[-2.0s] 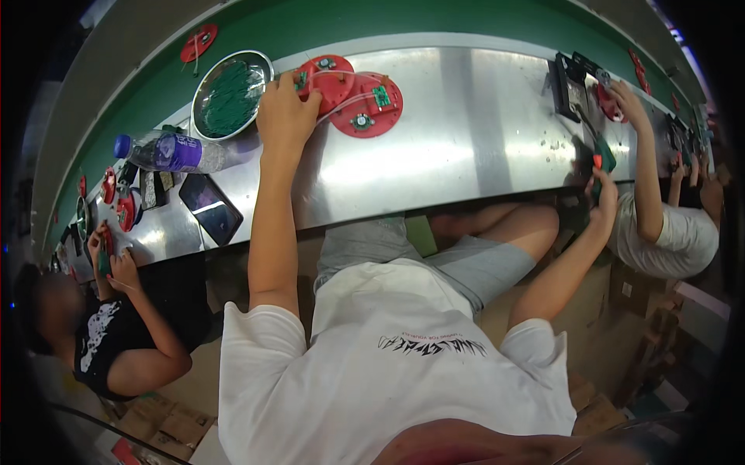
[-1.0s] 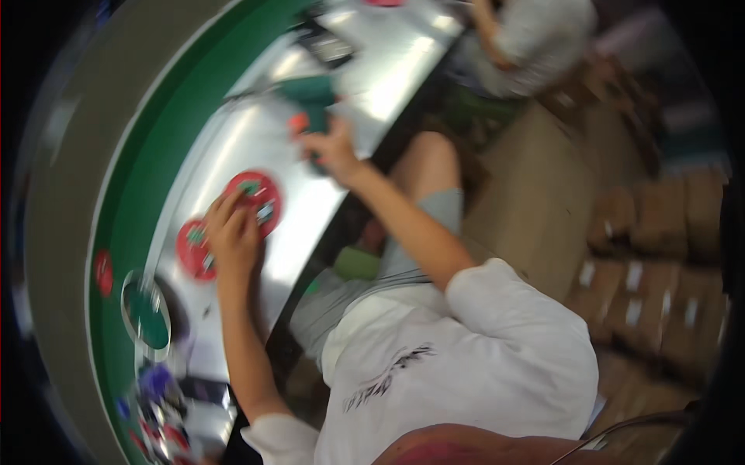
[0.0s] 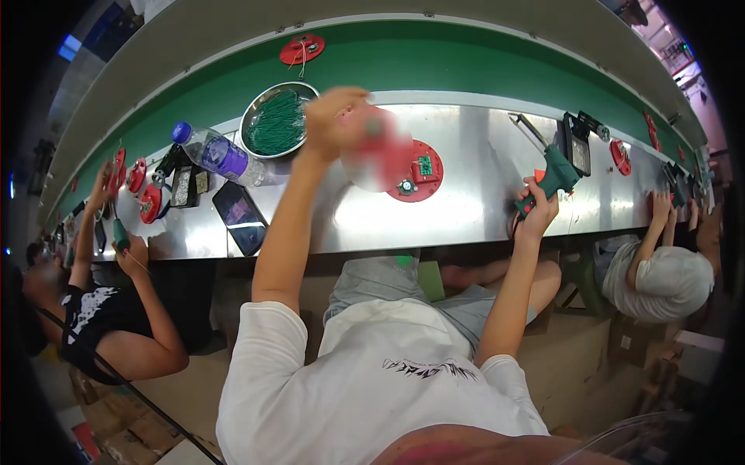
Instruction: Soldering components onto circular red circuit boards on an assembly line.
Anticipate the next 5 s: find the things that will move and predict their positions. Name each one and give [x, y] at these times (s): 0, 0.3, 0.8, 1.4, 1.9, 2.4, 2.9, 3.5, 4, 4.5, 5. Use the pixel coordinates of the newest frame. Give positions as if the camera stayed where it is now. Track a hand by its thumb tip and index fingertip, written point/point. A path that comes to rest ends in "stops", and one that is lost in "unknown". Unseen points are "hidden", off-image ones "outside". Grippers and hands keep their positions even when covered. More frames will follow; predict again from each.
green soldering gun: [556, 172] [558, 171] [559, 174] [559, 178] [501, 214] [491, 213] [491, 209] [497, 212] stops
left hand: [362, 111]/[361, 111] [299, 117]/[298, 115] [309, 118]/[304, 114] [341, 115]/[343, 110] [412, 177]/[409, 174] [413, 176]/[412, 171] stops
right hand: [533, 181]/[538, 175] [534, 182]/[541, 175] [537, 185]/[543, 178] [542, 195]/[539, 176] [485, 231]/[488, 213] [477, 230]/[480, 222] [477, 227]/[479, 221] [482, 227]/[482, 215] [482, 225]/[480, 213] [489, 221]/[488, 209] [484, 225]/[482, 214]

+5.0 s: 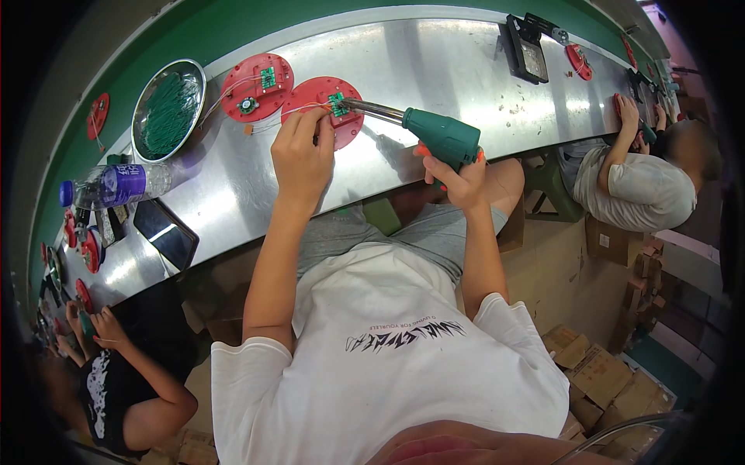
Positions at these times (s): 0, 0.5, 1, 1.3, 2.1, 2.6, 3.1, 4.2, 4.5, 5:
green soldering gun: [441, 135] [435, 137] [453, 132] [464, 124] [484, 111] [483, 110] [488, 111] [487, 108] [456, 144] [437, 145]
left hand: [326, 121]/[324, 113] [326, 120]/[324, 112] [326, 120]/[323, 115] [325, 121]/[322, 116] [318, 121]/[316, 117] [284, 113]/[277, 111] [300, 119]/[297, 111] [278, 122]/[274, 116] [320, 135]/[319, 127] [322, 126]/[322, 121]
right hand: [427, 159]/[422, 146] [422, 161]/[420, 152] [434, 157]/[430, 137] [446, 144]/[444, 122] [466, 126]/[457, 116] [465, 126]/[456, 116] [466, 126]/[460, 116] [466, 127]/[460, 115] [436, 164]/[435, 142] [427, 167]/[421, 149]

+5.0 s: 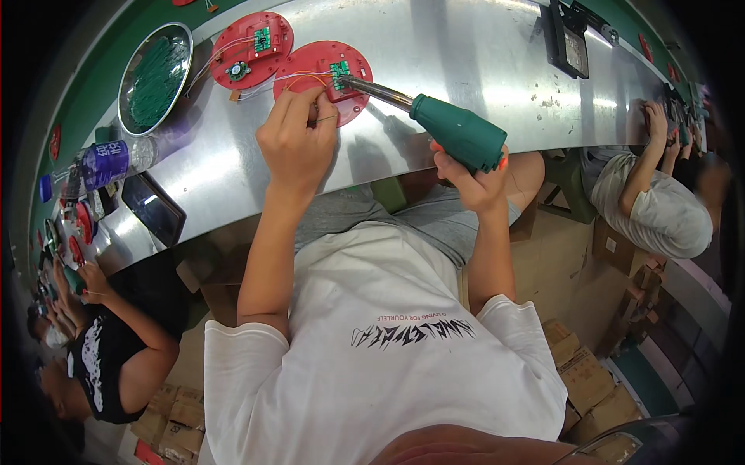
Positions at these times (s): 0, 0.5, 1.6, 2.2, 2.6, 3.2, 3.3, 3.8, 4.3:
green soldering gun: [456, 131] [491, 127] [582, 153] [585, 151] [590, 144] [598, 140] [595, 135] stops
red circular circuit board: hidden hidden hidden hidden outside [367, 46] [334, 90] [329, 103] [329, 103]
left hand: [324, 97]/[323, 92] [325, 97]/[324, 92] outside outside outside [358, 35]/[377, 0] [333, 81]/[363, 59] [153, 67]/[152, 58] [180, 46]/[181, 46]
right hand: [442, 155]/[437, 133] [462, 146]/[463, 124] [568, 142]/[566, 133] [572, 138]/[567, 128] [581, 130]/[568, 124] [585, 123]/[572, 119] stops

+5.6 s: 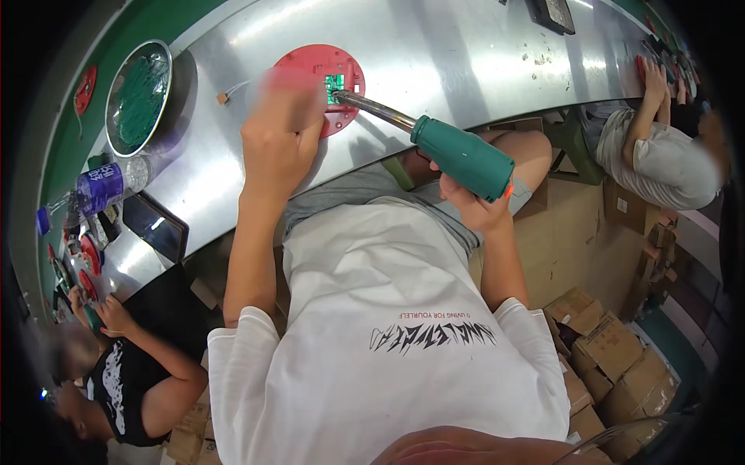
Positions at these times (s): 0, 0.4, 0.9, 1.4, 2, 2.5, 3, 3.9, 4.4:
green soldering gun: [461, 156] [456, 151] [462, 144] [472, 152] [459, 153] [497, 145] [526, 134] [568, 59] [558, 56]
red circular circuit board: [318, 90] [318, 90] [318, 90] [318, 90] [318, 90] [318, 90] [318, 90] [341, 74] hidden
left hand: [312, 101]/[311, 97] [316, 98]/[315, 93] [315, 97]/[313, 91] [316, 100]/[316, 95] [309, 103]/[313, 96] [313, 103]/[317, 90] [312, 103]/[316, 93] [324, 119]/[329, 70] outside
right hand: [435, 183]/[438, 157] [428, 178]/[432, 159] [438, 171]/[432, 144] [444, 173]/[441, 150] [432, 179]/[435, 156] [470, 166]/[467, 131] [502, 151]/[495, 120] [549, 65]/[526, 53] [547, 55]/[528, 48]

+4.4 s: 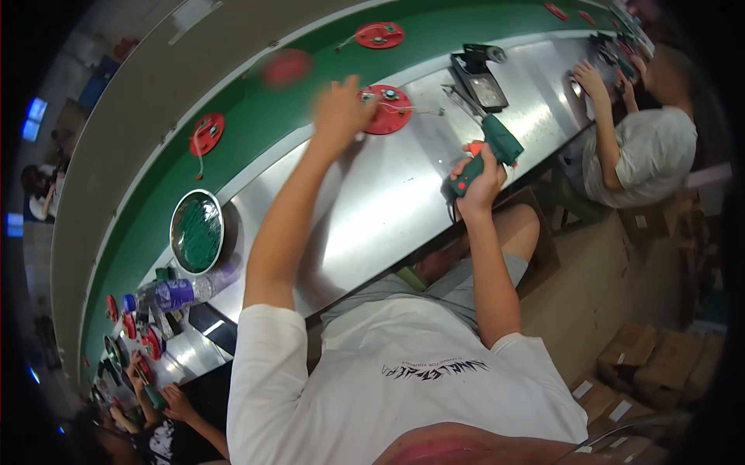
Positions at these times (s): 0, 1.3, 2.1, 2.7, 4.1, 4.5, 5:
green soldering gun: [497, 141] [498, 140] [410, 203] [417, 191] [413, 204] [420, 194] [442, 171]
red circular circuit board: [383, 109] [315, 208] stops
left hand: [369, 101]/[357, 84] [200, 215]/[199, 215] [312, 222]/[308, 219] [312, 223]/[309, 221] [318, 215]/[314, 205] stops
right hand: [488, 146]/[473, 147] [489, 143]/[472, 144] [410, 223]/[398, 212] [414, 217]/[399, 199] [412, 225]/[399, 216] [414, 219]/[401, 201] [433, 193]/[423, 175]

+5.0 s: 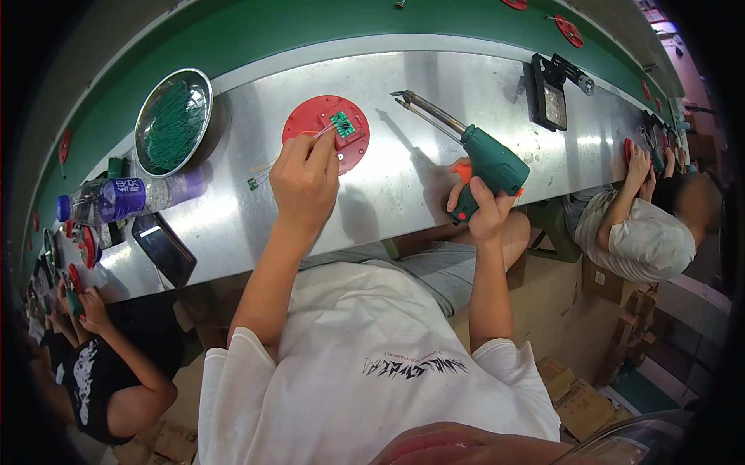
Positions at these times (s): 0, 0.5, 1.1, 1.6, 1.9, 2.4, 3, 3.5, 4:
green soldering gun: [492, 160] [552, 168] [543, 166] [543, 162] [547, 157] [547, 158] [531, 152] [448, 190] [446, 186]
red circular circuit board: [326, 134] [370, 61] outside stops
red circular circuit board: hidden outside outside [392, 65] [336, 153] stops
left hand: [330, 146]/[333, 134] [357, 69]/[355, 40] outside [389, 33]/[378, 42] [325, 141]/[321, 133] [200, 111]/[197, 113] [192, 106]/[194, 102] [335, 163]/[332, 159] [330, 163]/[326, 159]
right hand: [473, 179]/[470, 155] [540, 171]/[525, 157] [533, 165]/[520, 155] [537, 163]/[517, 156] [538, 160]/[521, 148] [538, 159]/[521, 149] [516, 164]/[501, 149] [435, 212]/[429, 197] [432, 209]/[426, 195]

